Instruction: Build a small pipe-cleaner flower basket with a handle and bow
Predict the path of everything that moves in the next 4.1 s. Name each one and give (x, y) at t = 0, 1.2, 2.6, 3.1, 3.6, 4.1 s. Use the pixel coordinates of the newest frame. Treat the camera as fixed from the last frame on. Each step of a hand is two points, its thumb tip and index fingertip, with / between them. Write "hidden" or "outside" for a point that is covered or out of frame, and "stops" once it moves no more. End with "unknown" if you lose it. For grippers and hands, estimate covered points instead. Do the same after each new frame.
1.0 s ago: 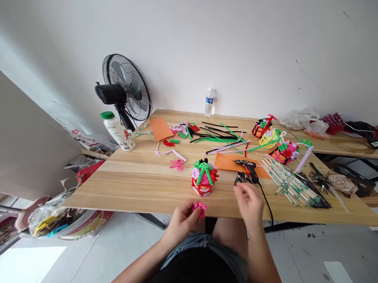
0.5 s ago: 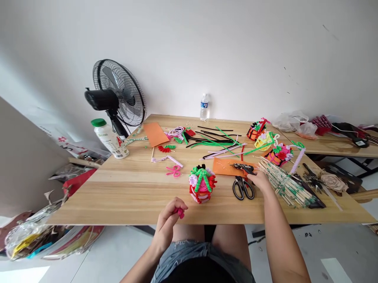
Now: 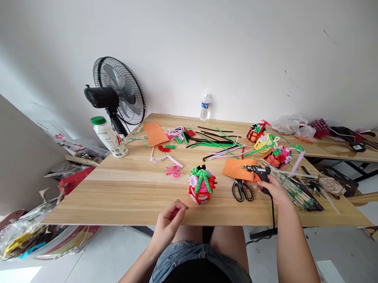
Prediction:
black hot glue gun: (261, 171) (310, 174) hidden (226, 204) (225, 204) (222, 204)
left hand: (186, 208)/(189, 212) (235, 186)/(236, 179) (195, 201)/(198, 201) stops
right hand: (255, 182)/(257, 177) (299, 177)/(294, 173) unknown

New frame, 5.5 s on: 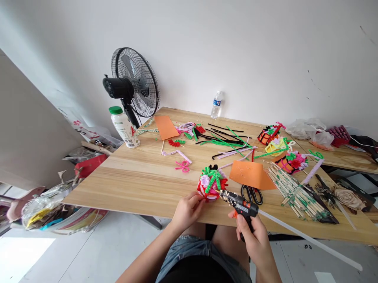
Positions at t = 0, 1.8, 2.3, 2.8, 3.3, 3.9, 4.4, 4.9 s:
black hot glue gun: (242, 205) hidden (244, 205) (240, 209) (236, 218) (253, 187) (261, 173) (266, 171)
bright pink pipe-cleaner flower: hidden hidden hidden hidden hidden hidden (186, 207) (198, 220)
left hand: (203, 200)/(206, 201) (201, 198)/(203, 200) (200, 198)/(203, 200) (201, 198)/(203, 200) (206, 195)/(206, 196) (204, 195)/(204, 198) (198, 200)/(198, 205) (192, 225)/(204, 207)

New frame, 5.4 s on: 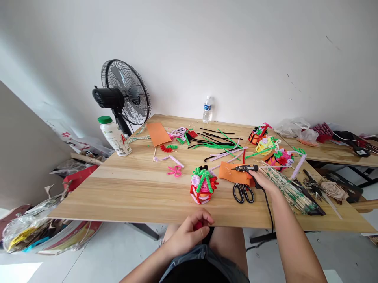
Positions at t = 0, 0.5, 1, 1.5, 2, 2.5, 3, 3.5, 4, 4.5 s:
bright pink pipe-cleaner flower: (200, 225) (202, 222) (214, 218) (208, 214) (209, 217) (209, 213) (214, 213) (212, 216) (209, 219) (209, 222)
left hand: (210, 227)/(212, 224) (196, 233)/(207, 207) (217, 216)/(214, 206) (211, 207)/(209, 202) (210, 210)/(210, 216) (206, 207)/(208, 208) (208, 210)/(214, 212) (212, 212)/(218, 220) (206, 214)/(212, 187) (205, 215)/(210, 188)
right hand: (248, 170)/(245, 170) (249, 172)/(251, 176) (219, 216)/(212, 210) (213, 219)/(214, 213) (215, 215)/(212, 214) (210, 219)/(211, 212) unknown

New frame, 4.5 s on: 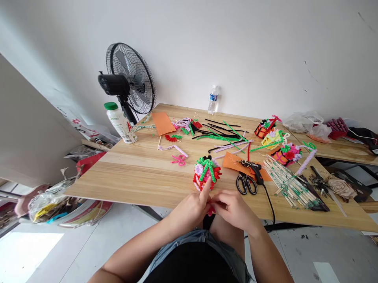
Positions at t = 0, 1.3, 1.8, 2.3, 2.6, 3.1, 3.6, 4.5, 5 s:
bright pink pipe-cleaner flower: (211, 210) (208, 177) (208, 176) stops
left hand: (207, 203)/(213, 178) (197, 175)/(200, 162) (203, 178)/(210, 168) (204, 175)/(210, 169) (203, 176)/(210, 168) (208, 179)/(211, 168) stops
right hand: (213, 203)/(210, 210) (215, 177)/(211, 174) (214, 175)/(210, 171) (215, 174)/(211, 170) stops

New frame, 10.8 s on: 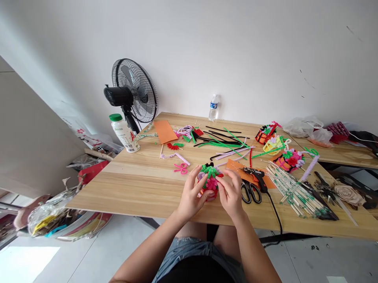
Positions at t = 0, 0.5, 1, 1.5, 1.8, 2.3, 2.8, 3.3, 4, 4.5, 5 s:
bright pink pipe-cleaner flower: (211, 184) (212, 184) (220, 182) (222, 181) (222, 180) (222, 178) (235, 166) (235, 170) (221, 176) stops
red pipe-cleaner basket with green leaves: (210, 182) (210, 183) (213, 180) (213, 180) (214, 179) (214, 179) (219, 173) (219, 176) (211, 177) stops
left hand: (210, 189)/(210, 175) (188, 181)/(187, 166) (201, 194)/(201, 176) (190, 188)/(192, 183) (191, 190)/(193, 185) (192, 189)/(193, 185) (204, 182)/(214, 183) (207, 184)/(210, 185) (205, 178)/(204, 167) (200, 172)/(203, 167) unknown
right hand: (221, 183)/(214, 177) (230, 188)/(237, 171) (217, 185)/(219, 169) (223, 191)/(231, 165) (213, 191)/(227, 158) (212, 187)/(227, 157) (228, 176)/(237, 148) (227, 182)/(236, 150) (229, 179)/(227, 159) (235, 174)/(221, 166) (304, 177)/(289, 179)

